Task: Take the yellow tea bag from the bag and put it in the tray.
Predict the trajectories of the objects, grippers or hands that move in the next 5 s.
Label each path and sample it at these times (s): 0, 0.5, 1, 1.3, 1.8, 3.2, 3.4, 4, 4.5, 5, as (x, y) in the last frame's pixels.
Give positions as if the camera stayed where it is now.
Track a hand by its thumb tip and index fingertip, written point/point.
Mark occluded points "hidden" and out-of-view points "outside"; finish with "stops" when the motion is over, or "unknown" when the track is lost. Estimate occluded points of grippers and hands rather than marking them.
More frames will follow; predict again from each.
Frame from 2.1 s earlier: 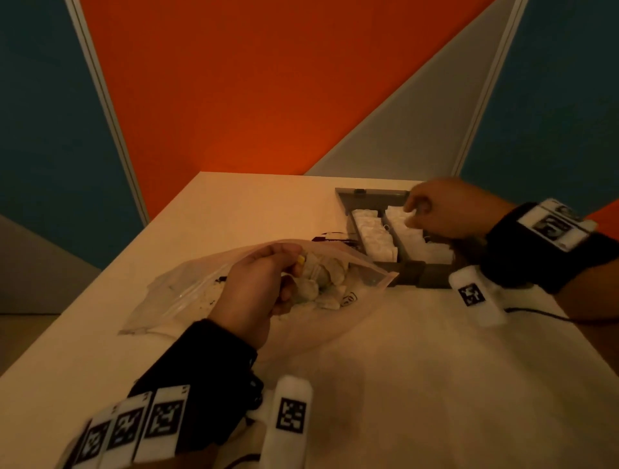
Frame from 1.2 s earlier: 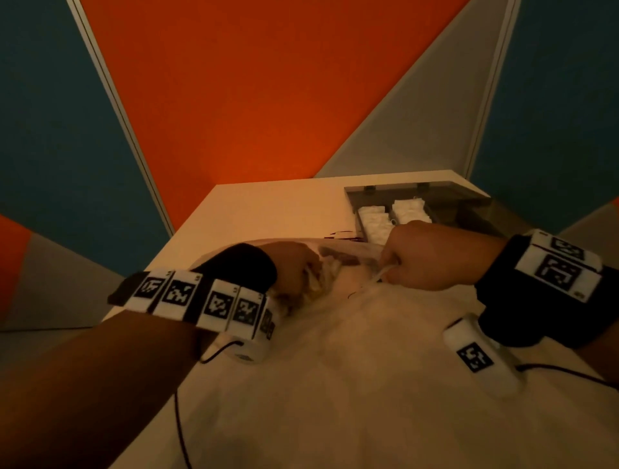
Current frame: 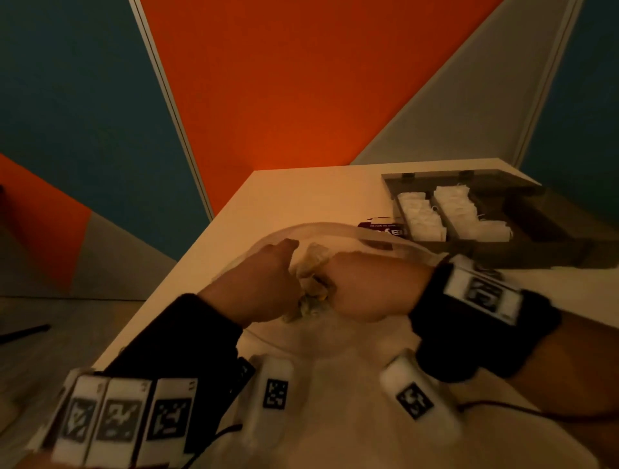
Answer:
clear plastic bag: (324, 285) (310, 270) (316, 272) (315, 274) (315, 280) (322, 278) (325, 281) (303, 283) (311, 280) (312, 279)
left hand: (289, 273)/(299, 234) (301, 283)/(291, 281) (292, 255)/(298, 244) (290, 261)/(299, 246) (300, 276)/(306, 252) (304, 273)/(300, 275) (300, 258)/(301, 258) (272, 291)/(276, 292) (292, 293)/(294, 293) (303, 281)/(306, 287)
right hand: (329, 295)/(328, 301) (345, 260)/(347, 259) (347, 242)/(342, 228) (356, 234)/(350, 236) (334, 296)/(320, 283) (357, 294)/(364, 290) (339, 263)/(321, 239) (339, 261)/(337, 267) (354, 242)/(352, 258) (361, 249)/(336, 246)

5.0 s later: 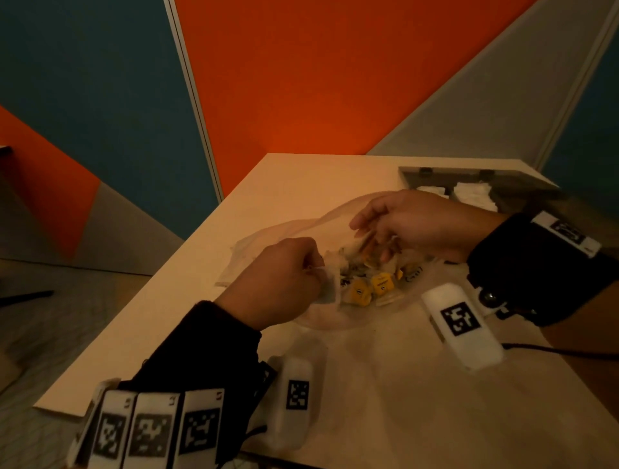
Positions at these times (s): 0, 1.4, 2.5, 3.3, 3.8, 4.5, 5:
clear plastic bag: (329, 263) (342, 261) (359, 264) (338, 264) (320, 257) (338, 252) (330, 255)
white tea bag: (356, 248) (528, 210) hidden (516, 226) stops
left hand: (320, 265)/(323, 271) (318, 274)/(343, 245) (405, 274)/(396, 243) (331, 247)/(342, 234) (303, 252)/(308, 248) (317, 217)/(332, 245) (315, 229)/(329, 252)
right hand: (380, 237)/(355, 232) (528, 214)/(527, 210) (423, 257)/(415, 280) (361, 254)/(349, 223) (355, 231)/(358, 240) (366, 236)/(367, 224) (360, 230)/(357, 234)

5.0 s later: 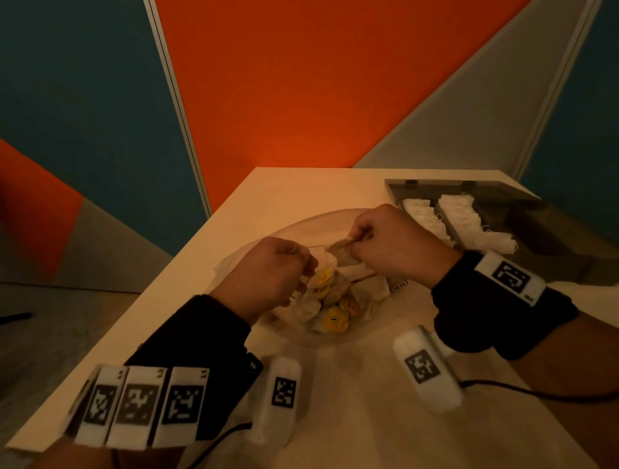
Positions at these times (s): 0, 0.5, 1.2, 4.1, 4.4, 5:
clear plastic bag: (319, 273) (318, 276) (278, 273) hidden (324, 276) (329, 280)
pale tea bag: (343, 252) (389, 241) (346, 269) (493, 210) stops
left hand: (303, 247)/(318, 269) (309, 259)/(317, 275) (352, 224)/(384, 255) unknown
right hand: (349, 246)/(345, 251) (396, 237)/(401, 252) (346, 260)/(355, 275) unknown

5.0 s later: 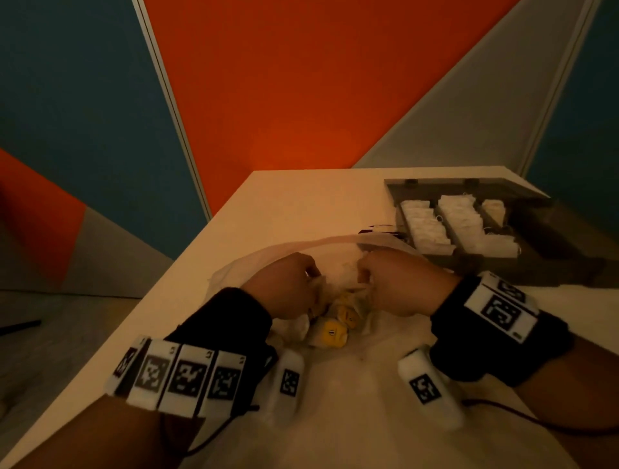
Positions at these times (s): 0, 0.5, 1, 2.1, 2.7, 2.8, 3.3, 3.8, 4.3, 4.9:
clear plastic bag: (324, 290) (314, 281) stops
yellow-tagged tea bag: hidden (325, 263) (339, 260) (358, 263) (343, 269) (345, 271) (350, 283) (338, 285) (349, 271) (343, 269)
left hand: (310, 285)/(319, 275) (315, 247)/(319, 262) (332, 246)/(345, 246) (322, 294)/(325, 270) (328, 258)/(321, 263) (337, 267)/(331, 269) (341, 273)/(338, 267) (339, 259)/(328, 258) (327, 264)/(319, 257) (325, 270)/(321, 252)
right hand: (367, 289)/(367, 290) (362, 270)/(349, 240) (331, 266)/(342, 269) (365, 251)/(351, 246) (353, 262)/(354, 264) (351, 265)/(351, 267) (346, 260)/(342, 260) (334, 296)/(339, 259) (361, 261)/(357, 237) (349, 263)/(356, 259)

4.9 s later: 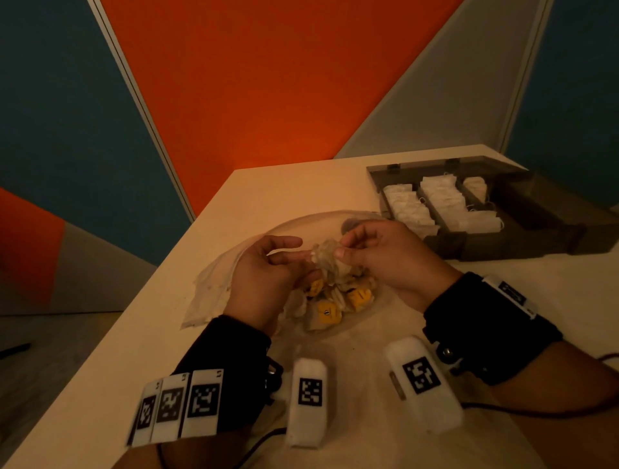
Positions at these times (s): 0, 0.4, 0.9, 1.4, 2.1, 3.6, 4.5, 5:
yellow-tagged tea bag: (328, 259) (332, 261) (333, 261) (338, 248) (329, 237) (490, 197) (475, 191) (475, 191)
left hand: (309, 262)/(304, 244) (322, 253)/(311, 237) (315, 256)/(298, 242) (309, 231)/(311, 230) (330, 252)/(323, 241) (317, 264)/(317, 258) (295, 257)/(289, 233) unknown
right hand: (333, 253)/(339, 247) (330, 255)/(336, 249) (303, 283)/(314, 251) (329, 243)/(330, 235) (330, 228)/(332, 225) (492, 197)/(488, 192) (362, 282)/(352, 285) (335, 250)/(340, 250)

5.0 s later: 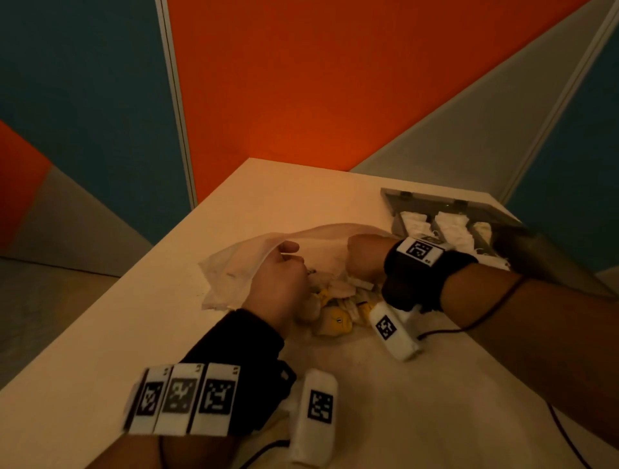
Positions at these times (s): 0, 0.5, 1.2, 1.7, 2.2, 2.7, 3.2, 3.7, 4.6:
yellow-tagged tea bag: (367, 309) (367, 309) (374, 324) (367, 282) (366, 281) (363, 279) (364, 279) (349, 276) (374, 268)
right hand: (348, 262)/(351, 263) (333, 264)/(328, 252) (364, 301)/(365, 301) (358, 274)/(357, 258) (369, 281)/(365, 259) (358, 279)/(365, 266) (359, 273)/(367, 266) (350, 287)/(351, 284) (370, 264)/(370, 263)

